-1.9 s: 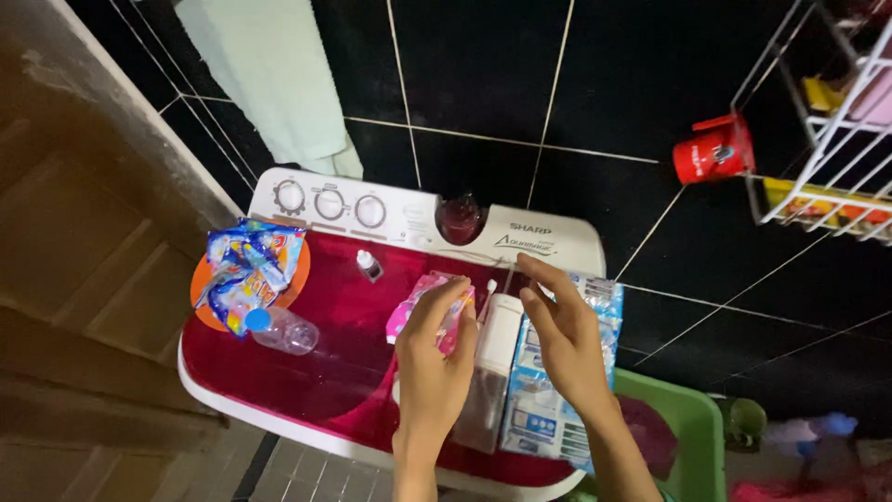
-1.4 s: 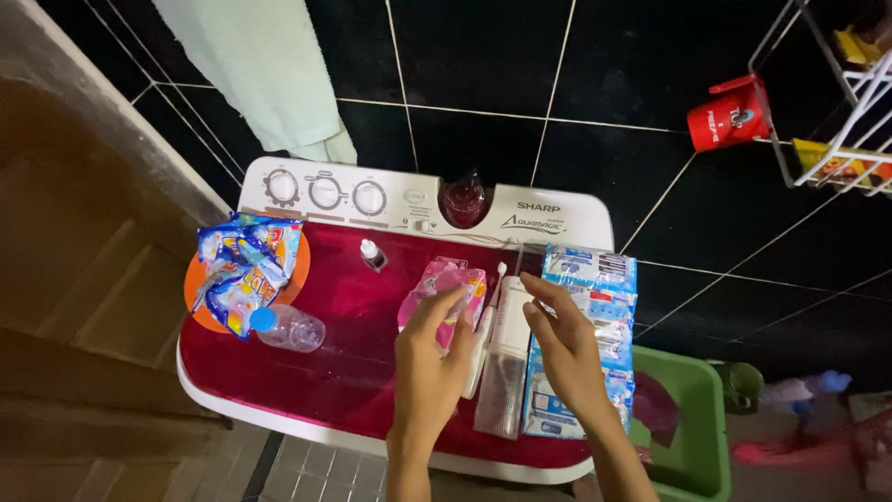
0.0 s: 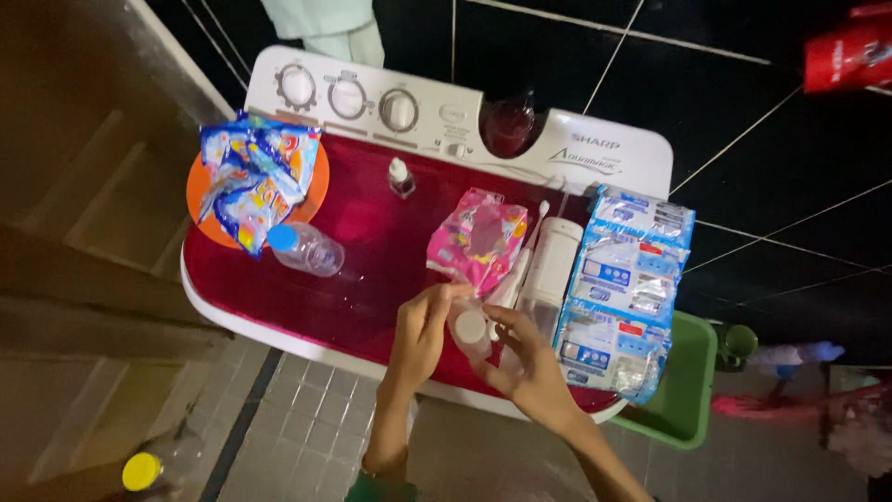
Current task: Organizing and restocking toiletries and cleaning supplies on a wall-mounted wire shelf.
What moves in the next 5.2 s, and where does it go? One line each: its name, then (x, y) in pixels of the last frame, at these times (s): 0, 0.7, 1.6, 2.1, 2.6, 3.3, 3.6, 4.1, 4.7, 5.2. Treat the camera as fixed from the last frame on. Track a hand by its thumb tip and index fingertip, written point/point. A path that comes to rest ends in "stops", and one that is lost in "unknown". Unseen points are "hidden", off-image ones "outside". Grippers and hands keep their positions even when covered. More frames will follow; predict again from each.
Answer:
Listerine mouthwash bottle: (471, 332) (481, 313) (513, 276) (576, 272) (706, 280) outside outside outside outside outside
left hand: (444, 288)/(465, 288) (450, 308)/(460, 291) (492, 271)/(493, 258) (553, 264)/(548, 243) (681, 271)/(674, 244) outside outside outside outside outside
right hand: (478, 365)/(485, 312) (483, 339)/(492, 298) (533, 269)/(531, 244) (600, 267)/(602, 238) (738, 279)/(736, 247) outside outside outside outside outside

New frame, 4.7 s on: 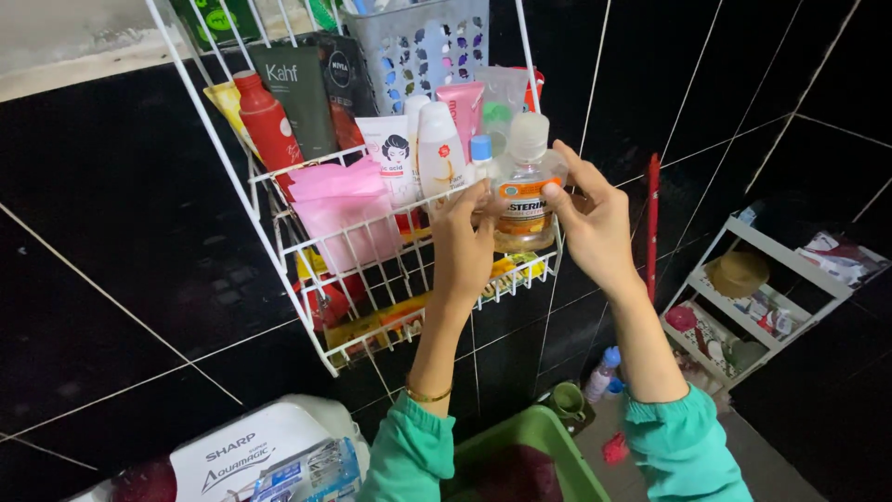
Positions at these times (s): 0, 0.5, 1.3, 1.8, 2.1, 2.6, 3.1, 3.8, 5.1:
left hand: (494, 210)/(488, 182) (501, 223)/(497, 207) (509, 227)/(491, 212) (476, 265)/(471, 249) (427, 287)/(429, 270) (280, 416)/(285, 384) outside outside outside
right hand: (544, 189)/(556, 146) (542, 204)/(556, 170) (563, 203)/(577, 177) (565, 254)/(552, 234) (518, 266)/(509, 243) (375, 349)/(364, 323) (209, 490)/(193, 464) outside outside

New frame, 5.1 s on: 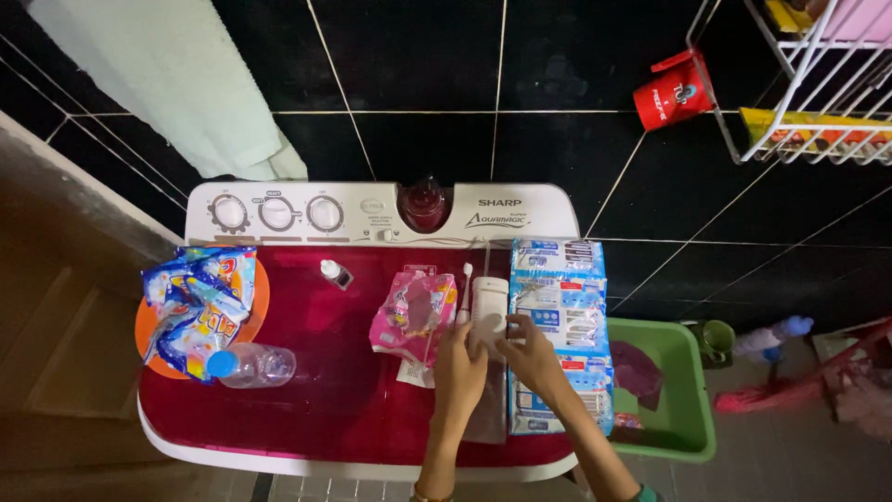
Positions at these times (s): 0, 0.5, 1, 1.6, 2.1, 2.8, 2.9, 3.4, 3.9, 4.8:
white water flosser: (488, 354) (486, 353) (484, 355) (486, 355) (486, 346) (544, 307) (565, 300) (732, 250) outside outside
left hand: (481, 345)/(470, 324) (477, 350)/(471, 333) (475, 341)/(468, 331) (480, 350)/(476, 329) (481, 343)/(472, 317) (535, 314)/(512, 280) (550, 309)/(525, 272) (696, 269)/(670, 218) outside outside
right hand: (501, 339)/(510, 318) (491, 347)/(502, 319) (493, 351)/(506, 314) (491, 352)/(507, 312) (495, 352)/(507, 298) (545, 324)/(567, 250) (563, 319)/(591, 244) (706, 282)/(772, 197) outside outside

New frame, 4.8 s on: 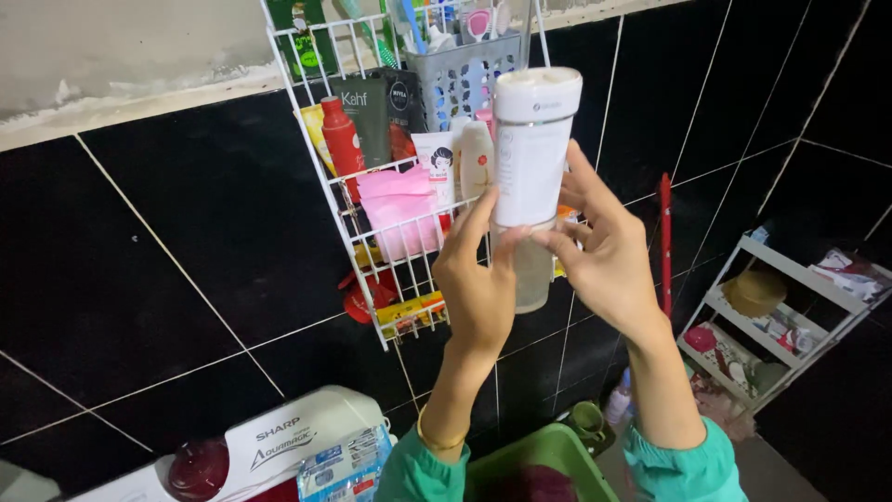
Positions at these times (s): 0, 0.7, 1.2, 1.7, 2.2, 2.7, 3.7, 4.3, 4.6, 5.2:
white water flosser: (528, 195) (523, 167) (521, 176) (514, 186) (517, 193) stops
left hand: (516, 225)/(489, 185) (509, 191)/(492, 152) (510, 198)/(492, 162) (499, 207)/(486, 172) (505, 212)/(489, 178) (511, 213)/(489, 186) (323, 424)/(330, 369) outside outside outside
right hand: (534, 238)/(570, 145) (522, 200)/(557, 120) (522, 210)/(555, 135) (519, 218)/(544, 146) (517, 221)/(546, 155) (516, 222)/(552, 161) (424, 360)/(419, 309) outside/(246, 465) outside outside

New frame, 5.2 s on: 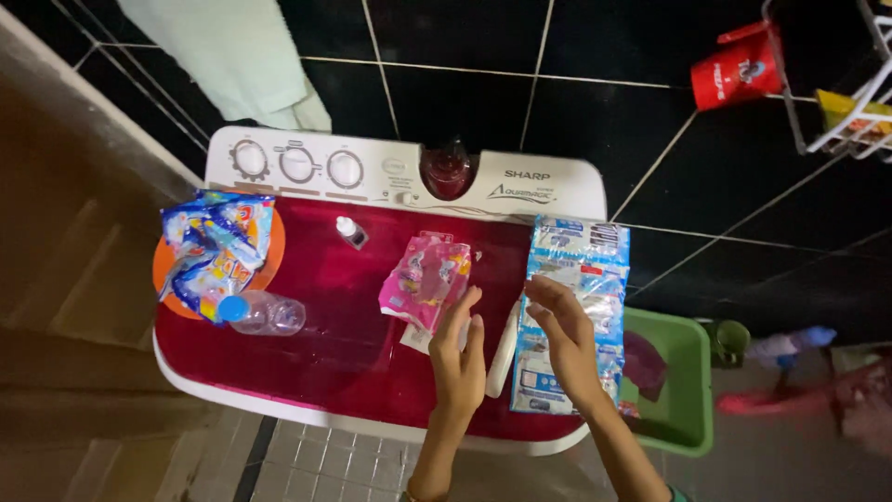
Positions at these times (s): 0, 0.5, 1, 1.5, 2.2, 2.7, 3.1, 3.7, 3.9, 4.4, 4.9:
white electric toothbrush: (505, 346) (505, 346) (513, 324) (511, 309) (572, 279) (668, 276) (734, 287) (864, 271) outside outside outside
left hand: (477, 319)/(475, 290) (521, 350)/(497, 314) (514, 354)/(504, 334) (510, 343)/(500, 322) (556, 327)/(554, 297) (636, 325)/(637, 290) (688, 334)/(692, 298) (789, 324)/(798, 280) (863, 300)/(878, 251) outside outside
right hand: (537, 309)/(533, 281) (531, 349)/(529, 324) (522, 352)/(520, 329) (512, 339)/(518, 314) (564, 317)/(564, 291) (651, 311)/(649, 284) (715, 322)/(718, 290) (834, 311)/(841, 274) (890, 289)/outside outside outside

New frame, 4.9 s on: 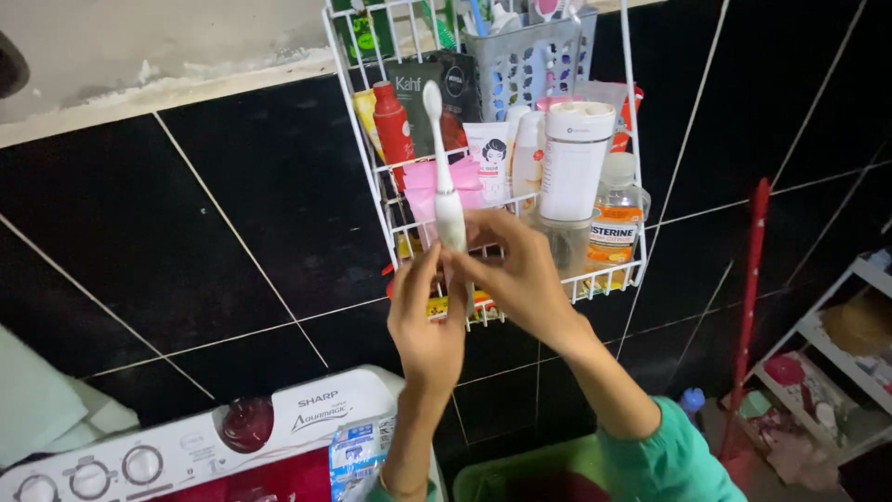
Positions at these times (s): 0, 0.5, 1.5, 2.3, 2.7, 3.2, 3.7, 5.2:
white electric toothbrush: (449, 212) (383, 139) (382, 165) (382, 164) (383, 160) (386, 166) (386, 166) hidden
left hand: (459, 278)/(433, 242) (395, 211)/(370, 169) (401, 212)/(381, 180) (396, 227)/(371, 184) (401, 231)/(378, 193) (398, 238)/(372, 199) (389, 337)/(369, 304) outside
right hand: (450, 255)/(451, 222) (382, 182)/(381, 152) (390, 198)/(400, 182) (384, 201)/(391, 174) (381, 197)/(391, 163) (390, 190)/(406, 151) (417, 276)/(413, 237) outside

